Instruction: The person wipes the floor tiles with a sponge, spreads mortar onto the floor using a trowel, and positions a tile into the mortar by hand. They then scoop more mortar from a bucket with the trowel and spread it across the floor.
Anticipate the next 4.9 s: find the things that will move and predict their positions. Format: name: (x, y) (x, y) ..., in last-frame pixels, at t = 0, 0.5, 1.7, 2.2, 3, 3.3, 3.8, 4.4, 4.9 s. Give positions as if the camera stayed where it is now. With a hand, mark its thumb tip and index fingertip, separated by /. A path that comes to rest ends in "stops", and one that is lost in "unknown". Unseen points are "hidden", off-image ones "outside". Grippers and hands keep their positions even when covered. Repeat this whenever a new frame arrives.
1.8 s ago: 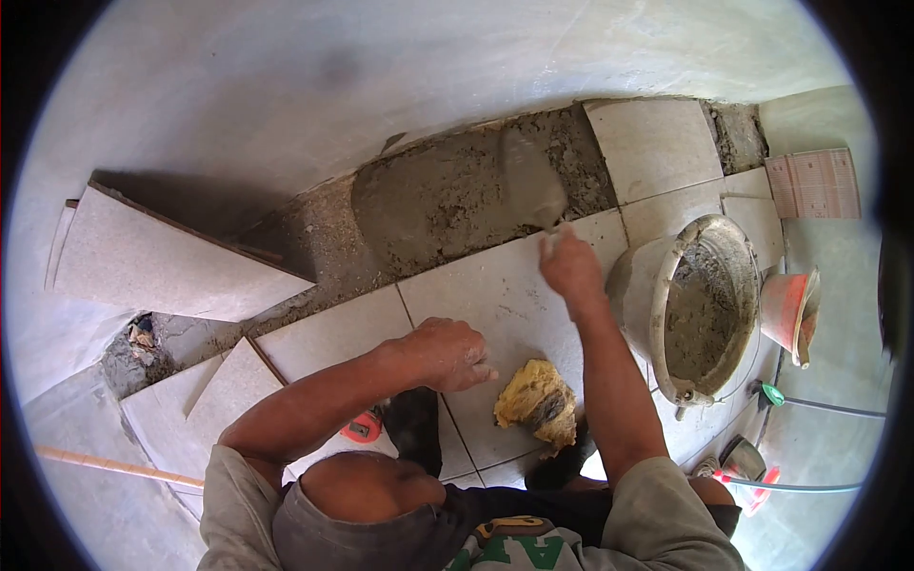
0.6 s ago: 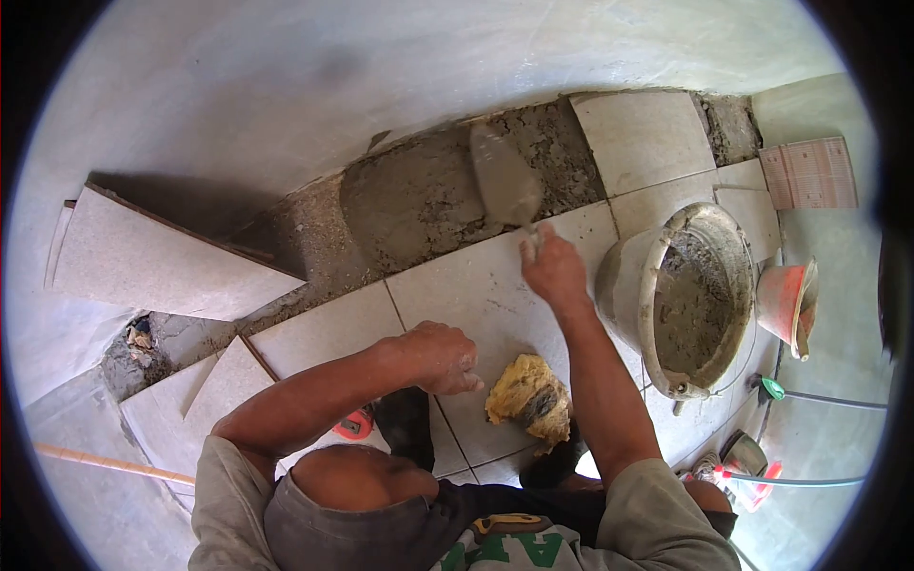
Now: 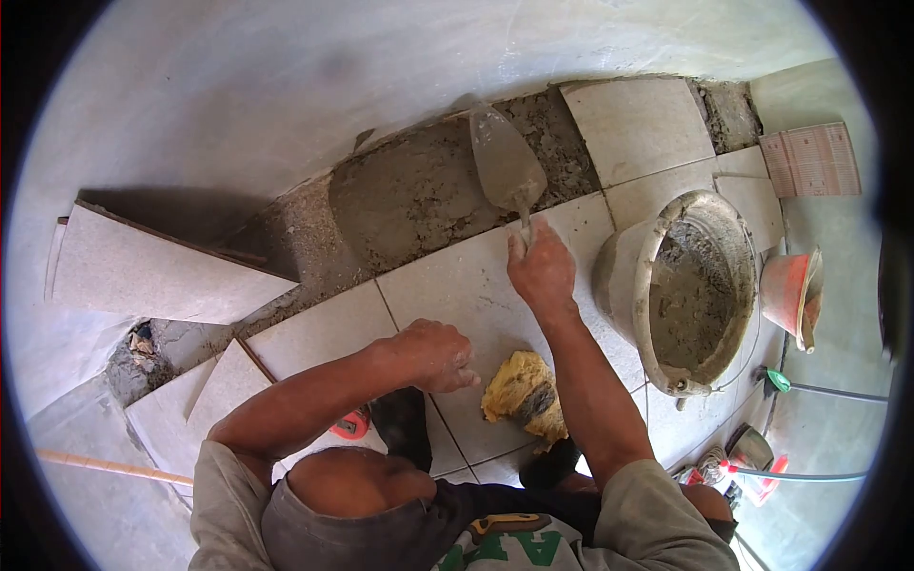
pointed steel trowel with wooden handle: (513, 178) (505, 178) (461, 202) (451, 209) (475, 203) (468, 206) (477, 212) (461, 210) (606, 164)
left hand: (474, 381)/(443, 372) (469, 374)/(443, 365) (439, 251)/(430, 250) (435, 254)/(424, 249) (423, 244)/(405, 245) (425, 247)/(408, 246) (337, 297)/(327, 301) (192, 304)/(212, 317) (417, 248)/(413, 255)
right hand: (508, 238)/(528, 228) (505, 238)/(524, 233) (480, 261)/(498, 244) (470, 268)/(490, 255) (480, 267)/(501, 261) (475, 271)/(496, 264) (485, 269)/(501, 264) (473, 266)/(489, 261) (654, 261)/(671, 229)

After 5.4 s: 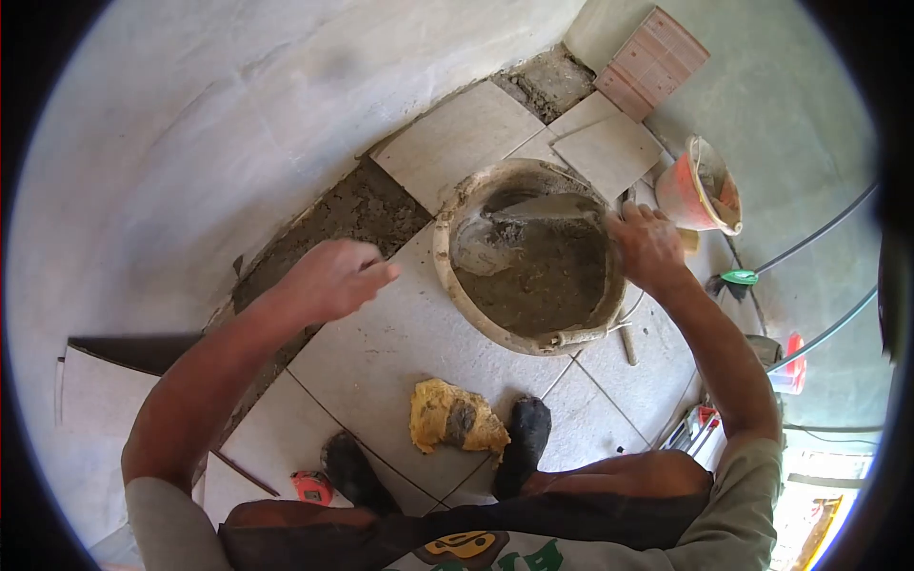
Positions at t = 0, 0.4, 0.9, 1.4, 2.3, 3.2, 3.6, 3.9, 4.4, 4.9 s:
pointed steel trowel with wooden handle: (574, 211) (549, 257) (548, 290) (604, 203) (631, 226) (632, 239) (646, 271) (662, 253) (640, 325) (624, 339)
large cement-crusted mortar bucket: (530, 257) (529, 258) (550, 262) (547, 262) (572, 261) (573, 267) (577, 280) (584, 281) (583, 297) (585, 291)
left hand: (396, 270)/(371, 285) (460, 247)/(437, 269) (509, 263)/(474, 282) (495, 269)/(470, 281) (527, 255)/(495, 251) (537, 269)/(511, 248) (542, 285)/(518, 241) (552, 291)/(532, 247) (540, 301)/(527, 255) (548, 279)/(535, 242)
right hand: (622, 238)/(614, 225) (586, 278)/(581, 267) (591, 329)/(590, 308) (645, 238)/(641, 225) (668, 280)/(670, 272) (666, 274)/(667, 273) (686, 315)/(687, 313) (695, 292)/(699, 291) (675, 367)/(685, 368) (648, 383)/(654, 384)

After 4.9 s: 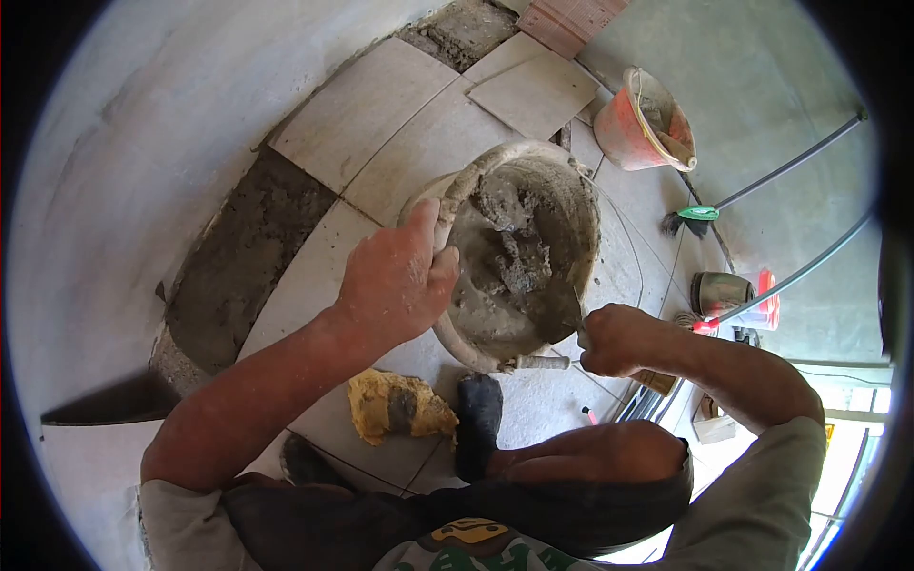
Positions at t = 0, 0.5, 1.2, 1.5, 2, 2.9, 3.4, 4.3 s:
pointed steel trowel with wooden handle: (563, 307) (544, 258) (514, 281) (521, 266) (553, 205) (526, 263) (524, 315) (525, 257)
large cement-crusted mortar bucket: (508, 257) (501, 244) (485, 238) (485, 238) (490, 239) (505, 241) (499, 242) (453, 242)
left hand: (446, 257)/(426, 214) (434, 235)/(409, 217) (408, 238)/(384, 215) (410, 245)/(382, 223) (421, 248)/(389, 219) (470, 259)/(430, 234) (467, 286)/(432, 220) (362, 298)/(338, 253)
right hand: (595, 357)/(604, 355) (595, 306)/(596, 291) (584, 311)/(581, 295) (595, 299)/(592, 284) (609, 262)/(611, 253) (579, 304)/(581, 291) (551, 366)/(548, 351) (571, 326)/(571, 323)

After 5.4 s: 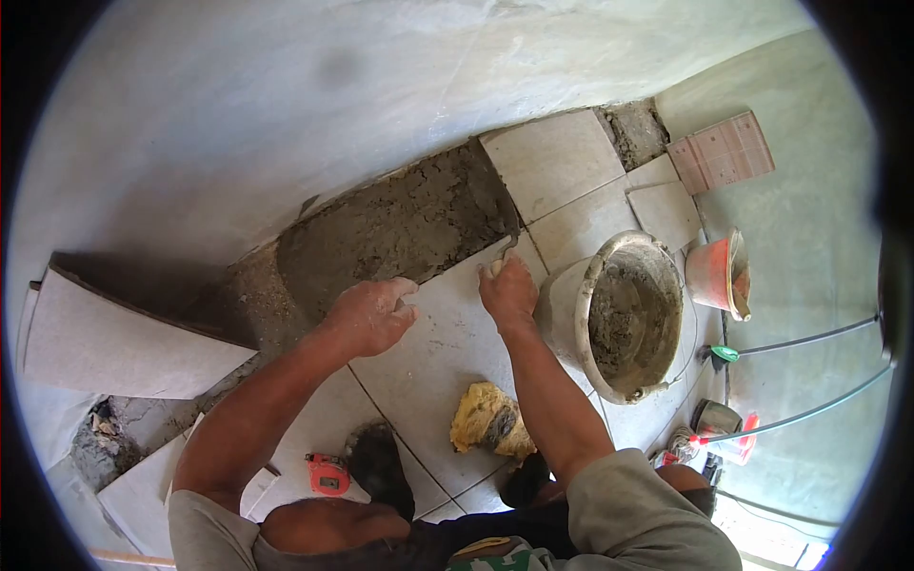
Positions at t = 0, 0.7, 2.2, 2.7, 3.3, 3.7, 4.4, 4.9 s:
pointed steel trowel with wooden handle: (507, 228) (492, 214) (482, 211) (489, 212) (400, 251) (474, 212) (448, 229) (428, 243)
left hand: (414, 312)/(410, 290) (412, 314)/(406, 292) (408, 321)/(406, 301) (400, 323)/(399, 304) (408, 327)/(401, 311) (402, 330)/(400, 310) (399, 254)/(377, 287) (395, 252)/(374, 278)
right hand: (482, 268)/(506, 260) (490, 263)/(511, 260) (488, 233)/(504, 243) (497, 230)/(511, 239) (418, 276)/(437, 278) (475, 237)/(494, 240) (352, 322)/(359, 315) (442, 281)/(457, 279)

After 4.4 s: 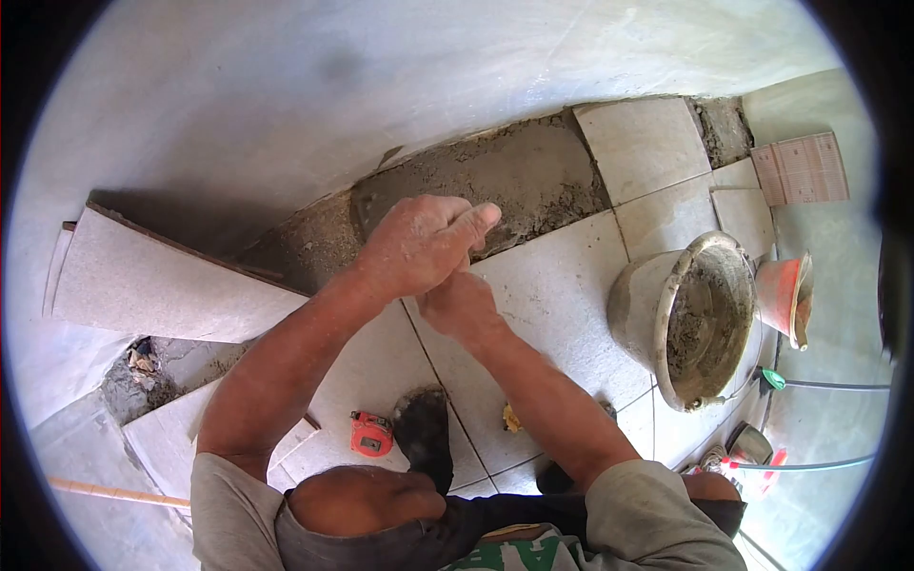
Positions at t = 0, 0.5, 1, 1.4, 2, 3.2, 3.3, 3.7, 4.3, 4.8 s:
pointed steel trowel with wooden handle: (536, 199) (515, 210) (539, 205) (451, 207) (496, 229) (495, 226) (469, 240) (431, 265) (467, 238) (575, 198)
left hand: (496, 217)/(463, 249) (493, 214)/(461, 239) (471, 221)/(443, 249) (506, 229)/(471, 248) (488, 230)/(457, 252) (477, 209)/(446, 234) (484, 207)/(451, 231) (480, 204)/(448, 230) (478, 195)/(447, 219) (458, 190)/(437, 215)
right hand: (426, 283)/(433, 275) (525, 252)/(540, 252) (543, 233)/(556, 239) (468, 270)/(485, 272) (490, 254)/(499, 266) (490, 255)/(507, 265) (462, 271)/(479, 278) (440, 294)/(448, 293) (489, 278)/(496, 275) (575, 228)/(584, 237)

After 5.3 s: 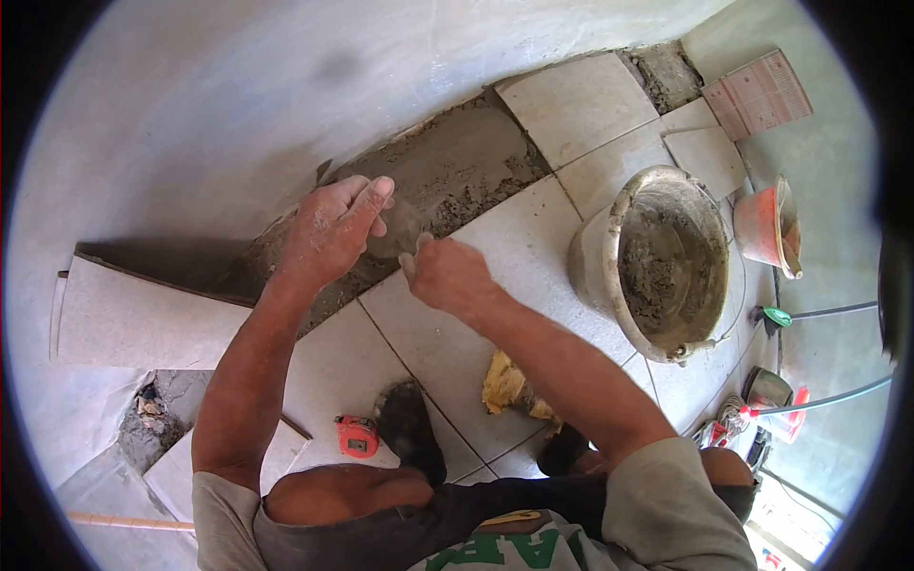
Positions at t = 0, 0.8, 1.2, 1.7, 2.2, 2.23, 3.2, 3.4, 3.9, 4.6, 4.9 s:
pointed steel trowel with wooden handle: (398, 233) (705, 233) (686, 249) (683, 305) (697, 303) (698, 299) (667, 248) (511, 193) (467, 185) (466, 193) (478, 188)
large cement-crusted mortar bucket: (658, 263) (658, 263) (660, 264) (690, 285) (679, 268) (678, 270) (663, 284) stops
left hand: (389, 180)/(380, 209) (600, 188)/(558, 185) (638, 207)/(616, 193) (707, 255)/(677, 225) (672, 220)/(643, 199) (668, 225)/(638, 204) (594, 61)/(559, 85) (526, 37)/(514, 66) (399, 141)/(414, 158) (367, 171)/(383, 184) (378, 176)/(391, 189)
right hand: (406, 260)/(429, 260) (732, 283)/(737, 262) (710, 282)/(709, 274) (691, 339)/(696, 332) (716, 349)/(720, 348) (718, 347)/(721, 347) (688, 311)/(683, 314) (517, 237)/(513, 257) (472, 195)/(459, 211) (457, 208)/(449, 217) (462, 204)/(458, 211)

